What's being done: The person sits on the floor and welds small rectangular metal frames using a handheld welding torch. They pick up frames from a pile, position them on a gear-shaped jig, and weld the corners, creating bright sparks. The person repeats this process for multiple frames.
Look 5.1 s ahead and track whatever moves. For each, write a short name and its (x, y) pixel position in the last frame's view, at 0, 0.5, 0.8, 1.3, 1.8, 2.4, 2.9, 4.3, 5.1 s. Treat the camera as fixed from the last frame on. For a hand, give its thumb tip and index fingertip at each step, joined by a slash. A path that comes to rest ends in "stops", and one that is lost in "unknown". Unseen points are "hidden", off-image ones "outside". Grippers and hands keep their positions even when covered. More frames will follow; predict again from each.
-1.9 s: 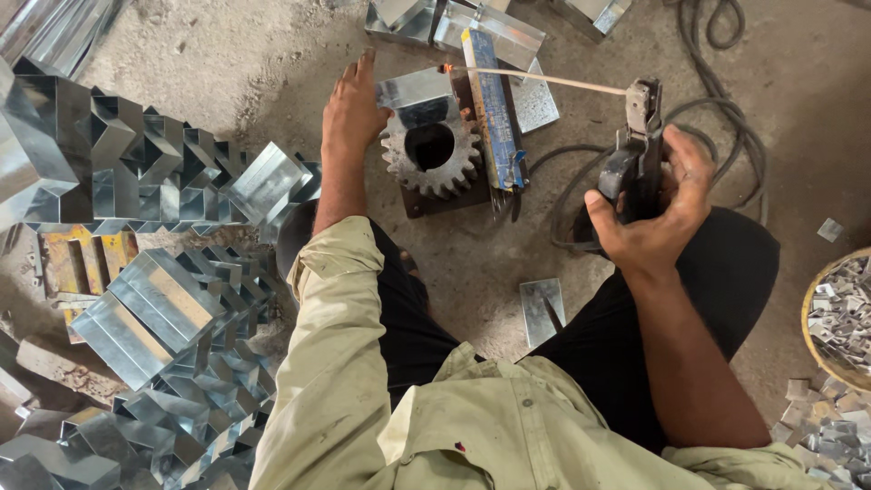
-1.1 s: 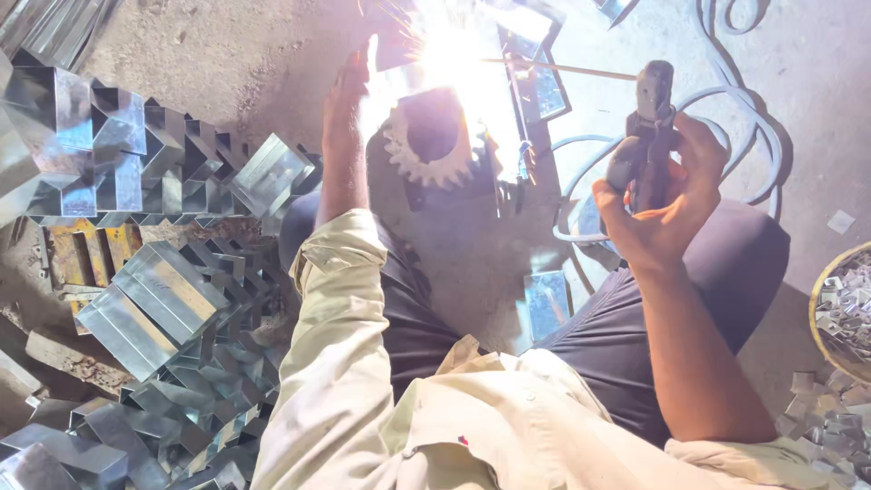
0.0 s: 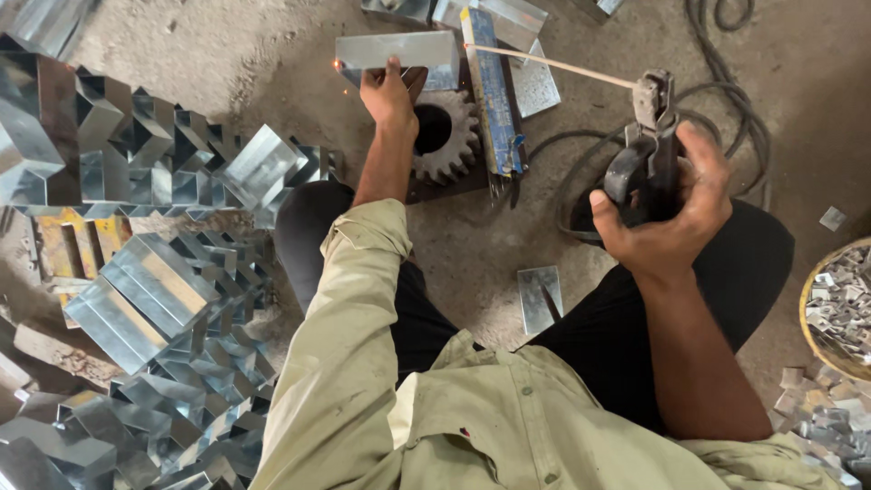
welding electrode holder with rod: (653, 147) (634, 148) (638, 144) (644, 142) (652, 140) (676, 133) (679, 128) (658, 144) (662, 140)
rectangular sheet-metal frame: (397, 59) (399, 55) (400, 56) (403, 59) (405, 55) (404, 57) (403, 65) (428, 81) (427, 73)
left hand: (393, 58)/(392, 60) (393, 59)/(402, 65) (396, 61)/(403, 66) (398, 60)/(404, 67) (402, 59)/(404, 62) (399, 61)/(403, 68) (425, 96)/(420, 91) (402, 59)/(405, 42) (350, 15)/outside
right hand: (600, 187)/(689, 136) (583, 191)/(668, 131) (586, 187)/(668, 132) (596, 183)/(680, 129) (600, 181)/(676, 129) (615, 178)/(715, 128) (621, 177)/(724, 122) (607, 184)/(690, 134) (612, 179)/(692, 129)

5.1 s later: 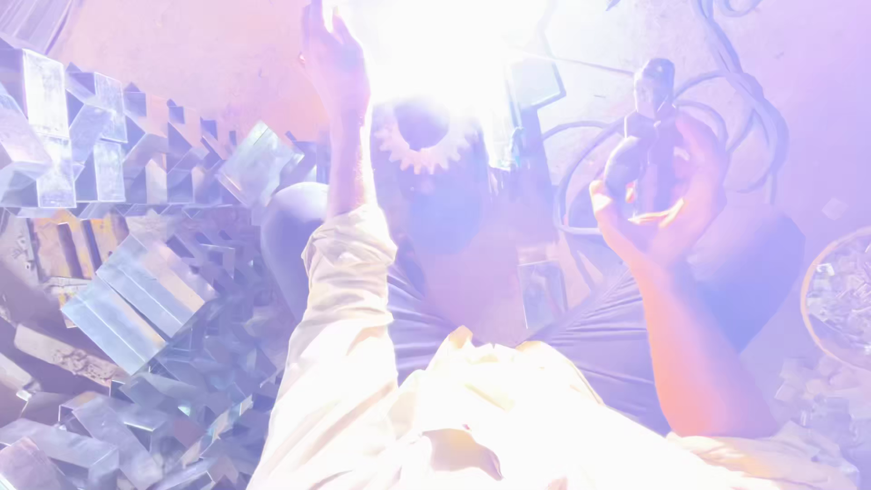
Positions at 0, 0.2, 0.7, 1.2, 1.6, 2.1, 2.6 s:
welding electrode holder with rod: (649, 136) (658, 135) (673, 126) (685, 126) (655, 142) (615, 162) (614, 154)
rectangular sheet-metal frame: (415, 75) (415, 75) (415, 75) (423, 73) (399, 48) (397, 53) (400, 57)
left hand: (334, 16)/outside (340, 13)/outside (332, 6)/outside (433, 95)/(402, 53) (398, 50)/(401, 52) (393, 55)/(400, 60) (391, 56)/(390, 58)
right hand: (600, 176)/(679, 124) (603, 178)/(684, 121) (616, 173)/(709, 121) (623, 174)/(731, 118) (596, 164)/(663, 123) (569, 186)/(623, 128) (570, 181)/(615, 137)

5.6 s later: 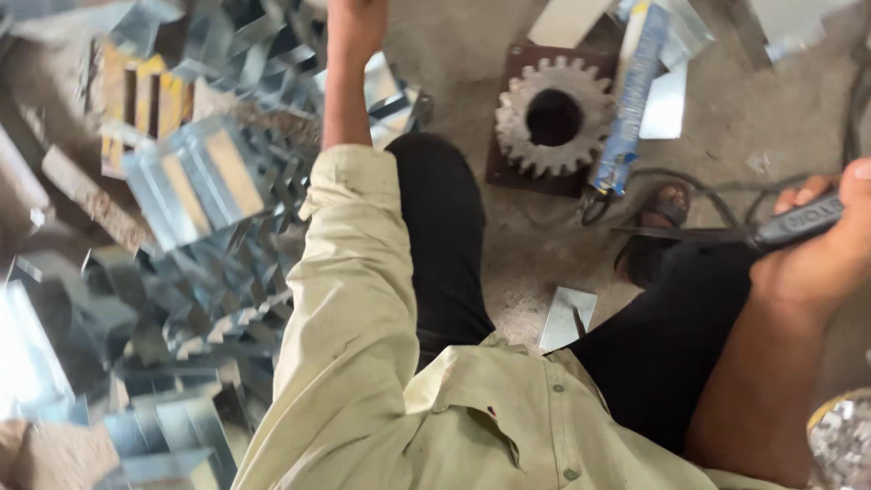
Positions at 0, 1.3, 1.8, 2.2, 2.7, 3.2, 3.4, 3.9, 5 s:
welding electrode holder with rod: (830, 211) outside (790, 252) (788, 280) (757, 284) (756, 278) (759, 275) (770, 281) (801, 286)
rectangular sheet-metal frame: (222, 170) (605, 104) (612, 89) (623, 72) (599, 90) stops
right hand: (850, 196)/(836, 198) (818, 245)/outside (733, 243)/(811, 237) (722, 265)/(799, 262) (702, 270)/(774, 267) (697, 269)/(762, 266) (698, 268)/(766, 264) (709, 269)/(786, 265) (733, 267)/(806, 270)

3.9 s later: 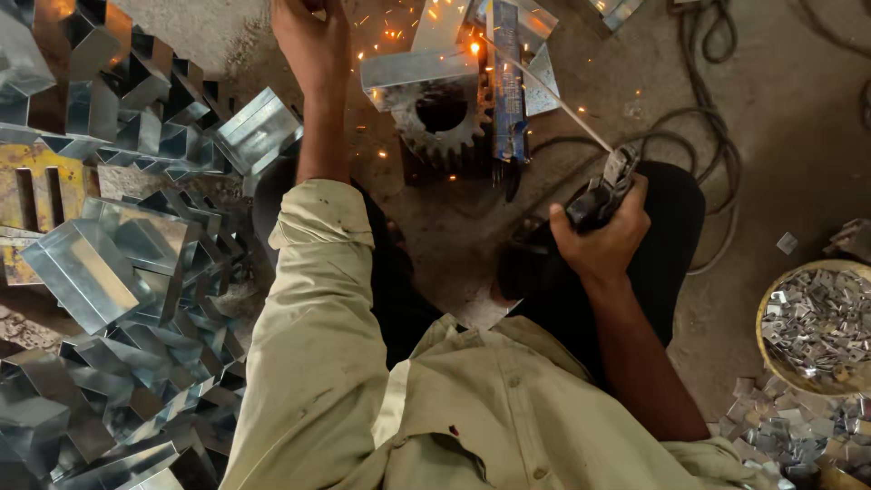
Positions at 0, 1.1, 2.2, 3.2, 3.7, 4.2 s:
welding electrode holder with rod: (603, 195) (627, 191) (631, 189) (602, 198) stops
rectangular sheet-metal frame: (419, 78) (419, 78) (431, 38) (430, 44) stops
left hand: outside/(317, 2) outside (426, 27)/(415, 27) (431, 49)/(434, 50) stops
right hand: (556, 201)/(609, 177) (572, 193)/(628, 177) (575, 194)/(625, 183) (558, 206)/(608, 183) (557, 207)/(610, 184) (557, 206)/(605, 193)

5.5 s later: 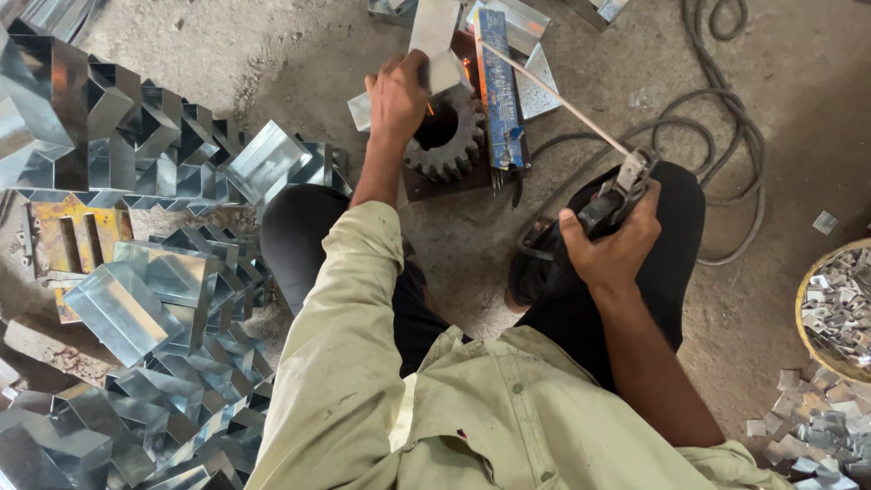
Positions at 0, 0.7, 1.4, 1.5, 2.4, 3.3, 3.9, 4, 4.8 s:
welding electrode holder with rod: (615, 199) (598, 205) (599, 202) (599, 202) (617, 200) (600, 200) (605, 200) (633, 200) (696, 198)
rectangular sheet-metal frame: (408, 90) (416, 99) (415, 91) (415, 91) (412, 60) (411, 67) (414, 68) (415, 68) hidden
left hand: (413, 80)/(424, 66) (400, 57)/(406, 27) (357, 21)/(369, 10) (355, 22)/(357, 4) (409, 65)/(402, 57) (411, 70)/(413, 74) (413, 73)/(414, 73) (411, 72)/(410, 72) outside
right hand: (565, 206)/(615, 186) (551, 215)/(597, 192) (551, 215)/(594, 201) (553, 215)/(596, 199) (568, 206)/(619, 186) (553, 212)/(596, 197) (560, 216)/(606, 191) (586, 209)/(635, 185) (667, 192)/(686, 182)

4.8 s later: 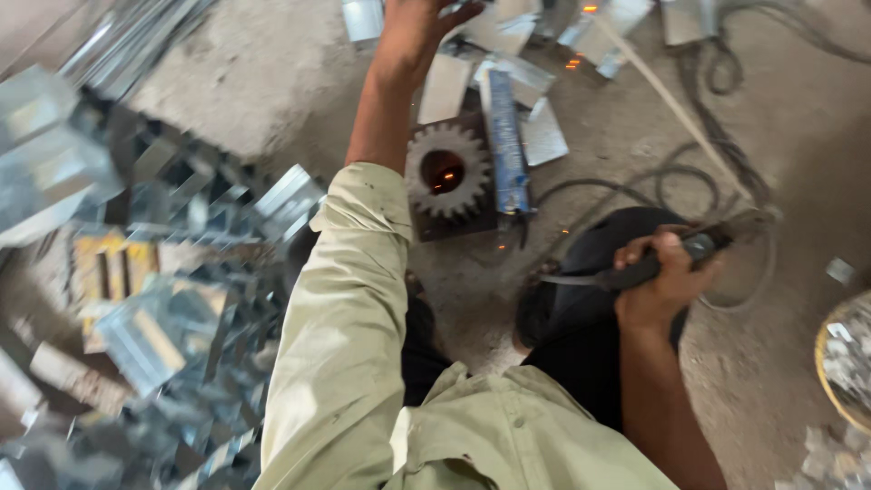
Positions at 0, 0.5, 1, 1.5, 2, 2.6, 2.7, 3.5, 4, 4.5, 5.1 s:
welding electrode holder with rod: (694, 248) (623, 211) (607, 166) (623, 166) (630, 190) (615, 187) (615, 189) (620, 198) (617, 197) (629, 194) (620, 199)
rectangular sheet-metal frame: (143, 340) (72, 379) (150, 312) (374, 127) (440, 115) (448, 112) (445, 114) (442, 113) (442, 113) (442, 113) (427, 79)
left hand: outside (183, 307)/(155, 304) (177, 314)/(167, 311) (351, 97)/(349, 98) (423, 94)/(426, 93) (430, 125)/(426, 110) (427, 123)/(426, 105) (391, 92)/(398, 53) (393, 83)/(398, 50) (409, 90)/(405, 47) (419, 85)/(422, 85)
right hand: (666, 240)/(685, 231) (617, 201)/(631, 192) (562, 178)/(617, 149) (579, 174)/(619, 160) (584, 200)/(634, 178) (569, 203)/(615, 180) (570, 204)/(614, 180) (575, 212)/(620, 188) (576, 207)/(615, 193) (584, 207)/(630, 181) (575, 210)/(624, 184)

